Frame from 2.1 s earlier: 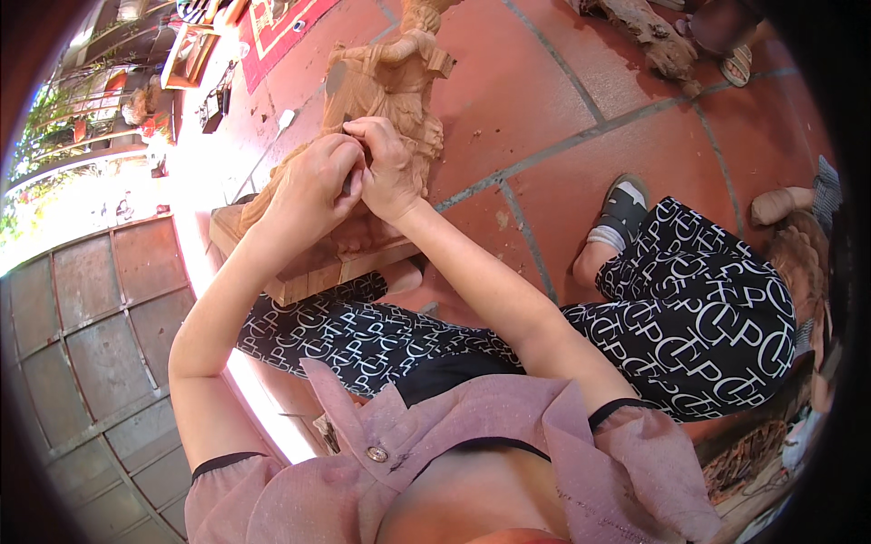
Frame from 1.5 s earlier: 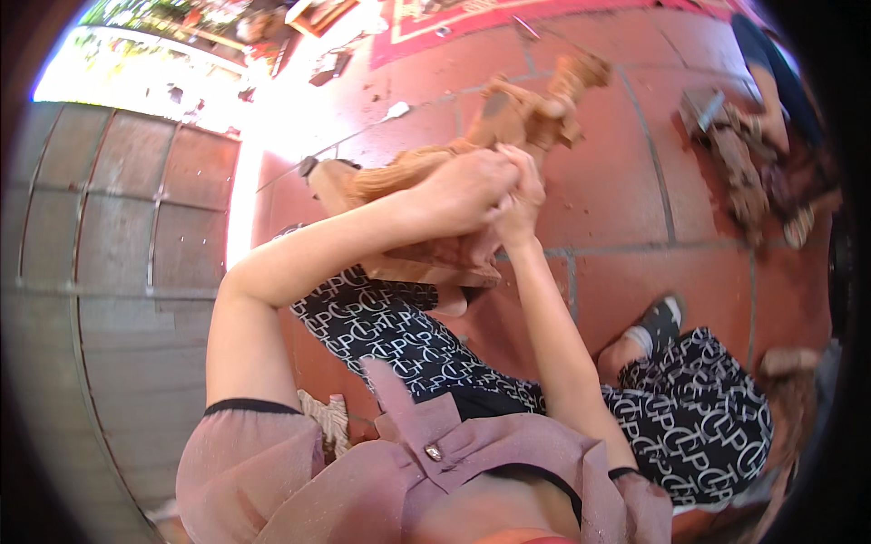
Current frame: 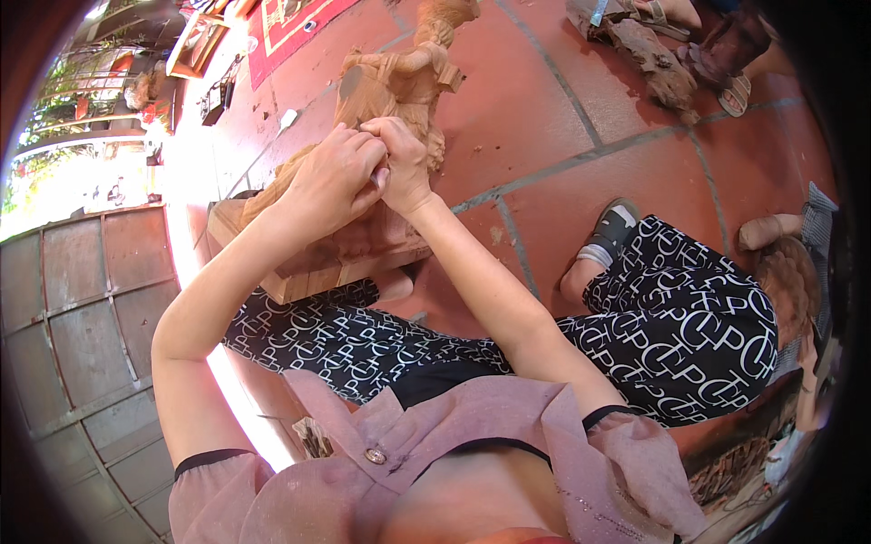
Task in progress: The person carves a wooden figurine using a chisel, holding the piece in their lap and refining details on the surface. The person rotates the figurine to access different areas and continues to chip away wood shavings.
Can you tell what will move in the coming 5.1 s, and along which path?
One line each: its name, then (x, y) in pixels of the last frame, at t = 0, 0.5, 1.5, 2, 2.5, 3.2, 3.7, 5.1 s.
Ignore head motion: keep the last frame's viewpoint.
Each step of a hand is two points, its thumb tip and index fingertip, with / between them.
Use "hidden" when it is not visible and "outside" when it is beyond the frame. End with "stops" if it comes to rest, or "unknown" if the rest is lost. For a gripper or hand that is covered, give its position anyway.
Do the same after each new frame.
carved wooden figurine: (365, 147) (381, 143) (368, 172) (368, 172) (366, 173) stops
flat metal chisel: hidden (355, 167) (438, 96) (443, 97) (440, 96) (443, 101) stops
left hand: (380, 174)/(374, 161) (370, 167)/(364, 156) (356, 125)/(345, 94) stops
right hand: (369, 150)/(372, 126) (344, 155)/(347, 130) (421, 89)/(427, 87) (429, 88)/(430, 84) (428, 86)/(430, 84) (436, 90)/(437, 87) (441, 94)/(445, 90) (433, 91)/(438, 88)

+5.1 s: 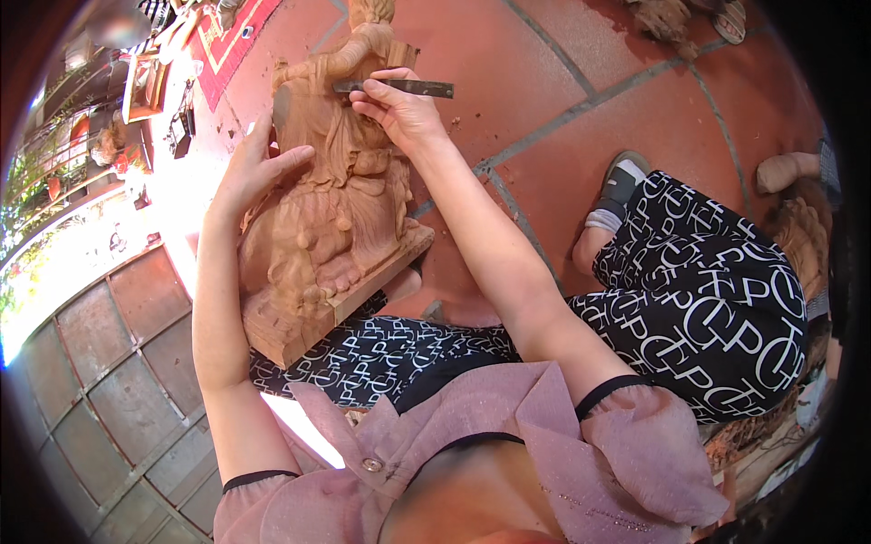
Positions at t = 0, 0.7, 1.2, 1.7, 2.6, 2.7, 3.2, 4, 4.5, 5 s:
flat metal chisel: (395, 87) (414, 90) (400, 85) (434, 81) (424, 51) (428, 38) (446, 86) (434, 96) (417, 78) (454, 68)
right hand: (379, 80)/(385, 73) (391, 82)/(396, 77) (389, 77)/(394, 72) (421, 72)/(424, 69) (394, 52)/(396, 47) (405, 40)/(406, 37) (423, 72)/(429, 67) (421, 79)/(423, 75) (406, 69)/(410, 64) (429, 57)/(438, 56)

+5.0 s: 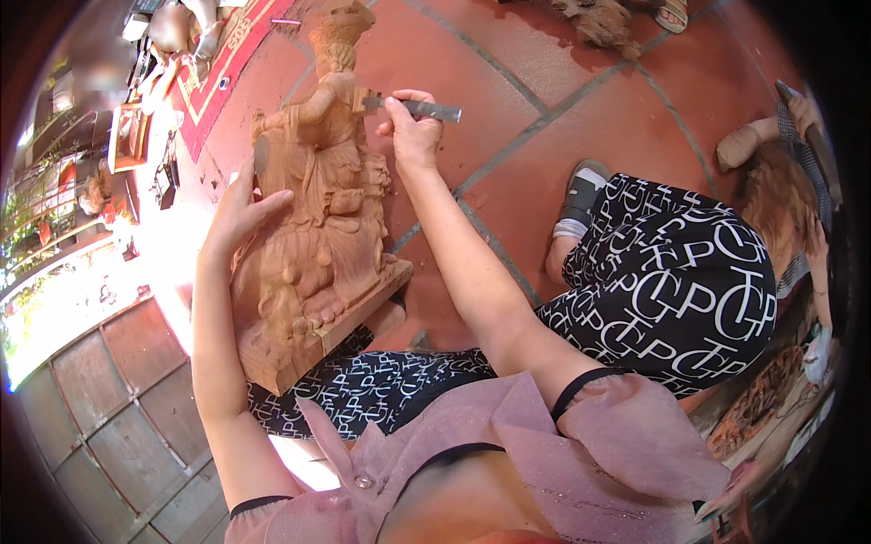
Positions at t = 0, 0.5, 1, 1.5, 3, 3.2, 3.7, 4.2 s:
flat metal chisel: (412, 107) (395, 116) (390, 97) (400, 94) (390, 104) (400, 107) (393, 109) (391, 98)
right hand: (388, 100)/(397, 98) (376, 101)/(386, 98) (376, 93)/(384, 89) (378, 87)/(386, 84) (375, 95)/(380, 92) (380, 98)/(382, 94) (375, 99)/(377, 96) (375, 90)/(378, 85)

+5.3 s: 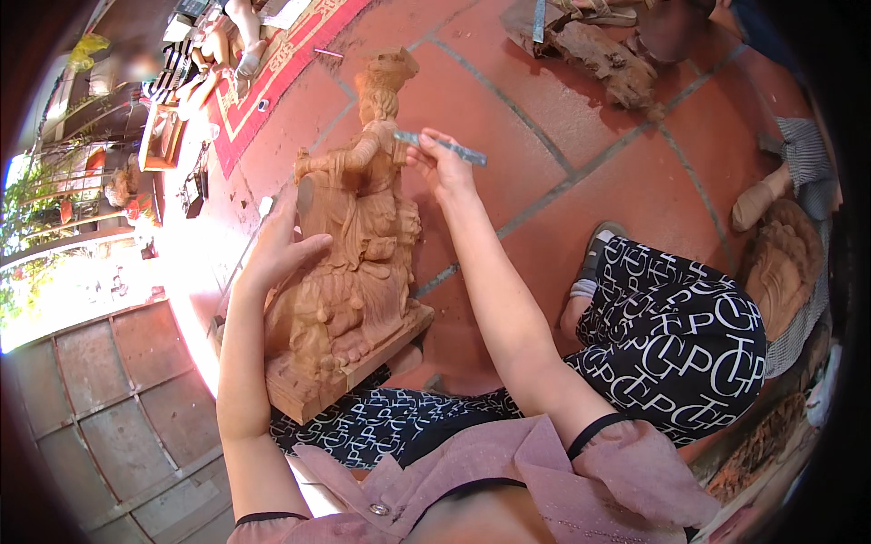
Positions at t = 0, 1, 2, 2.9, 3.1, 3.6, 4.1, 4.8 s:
flat metal chisel: (440, 146) (437, 160) (416, 163) (421, 183) (414, 180) (423, 186) (430, 186) (433, 189)
right hand: (423, 136)/(425, 131) (423, 149)/(425, 144) (405, 156)/(402, 153) (405, 175)/(414, 176) (397, 173)/(403, 174) (406, 176)/(412, 179) (413, 175)/(420, 178) (423, 172)/(419, 177)

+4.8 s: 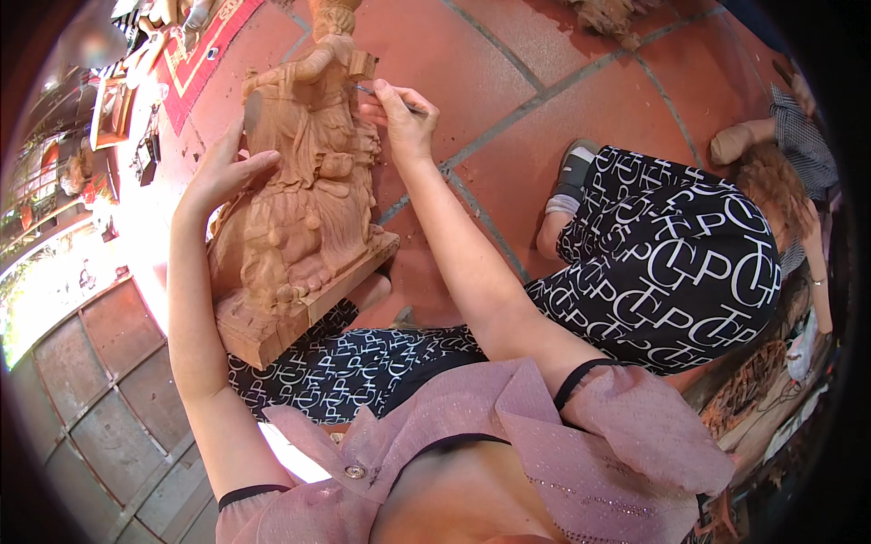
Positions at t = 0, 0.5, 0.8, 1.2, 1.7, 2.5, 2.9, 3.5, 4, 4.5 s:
flat metal chisel: (393, 101) (403, 102) (394, 108) (397, 104) (400, 110) (390, 87) (389, 93) (387, 90) (393, 100) (338, 116)
right hand: (383, 83)/(378, 90) (394, 85)/(389, 92) (394, 91)/(387, 96) (390, 89)/(388, 95) (397, 97)/(395, 101) (379, 73)/(375, 84) (377, 81)/(377, 88) (376, 77)/(377, 85) (384, 87)/(385, 89) (320, 112)/(331, 114)

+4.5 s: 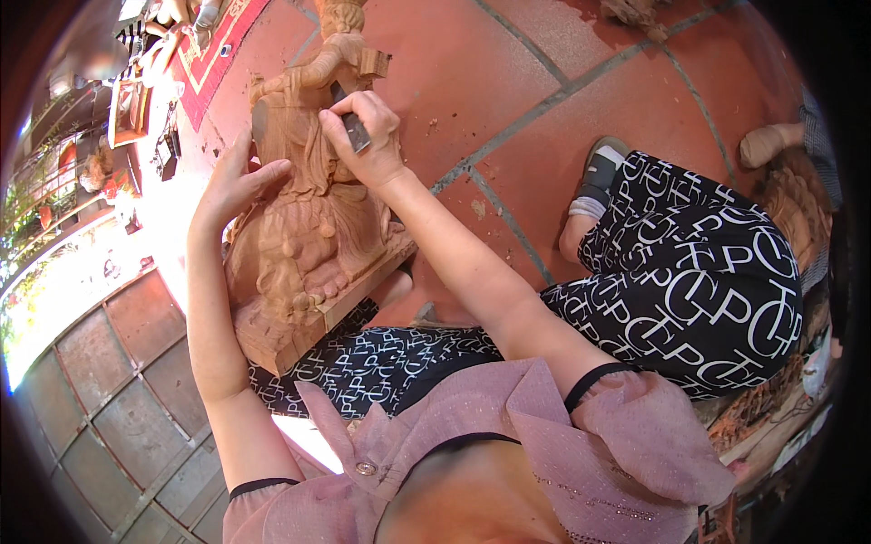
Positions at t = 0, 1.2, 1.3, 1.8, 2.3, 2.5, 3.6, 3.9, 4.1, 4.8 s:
flat metal chisel: (350, 118) (360, 114) (354, 119) (355, 115) (380, 94) (387, 98) (391, 86) (377, 85) (368, 86) (378, 84)
right hand: (331, 115)/(342, 117) (342, 105)/(343, 101) (339, 112)/(337, 108) (346, 109)/(339, 108) (367, 92)/(363, 85) (388, 73)/(364, 89) (378, 75)/(369, 82) (362, 76)/(356, 82) (350, 75)/(346, 82) (363, 76)/(360, 81)

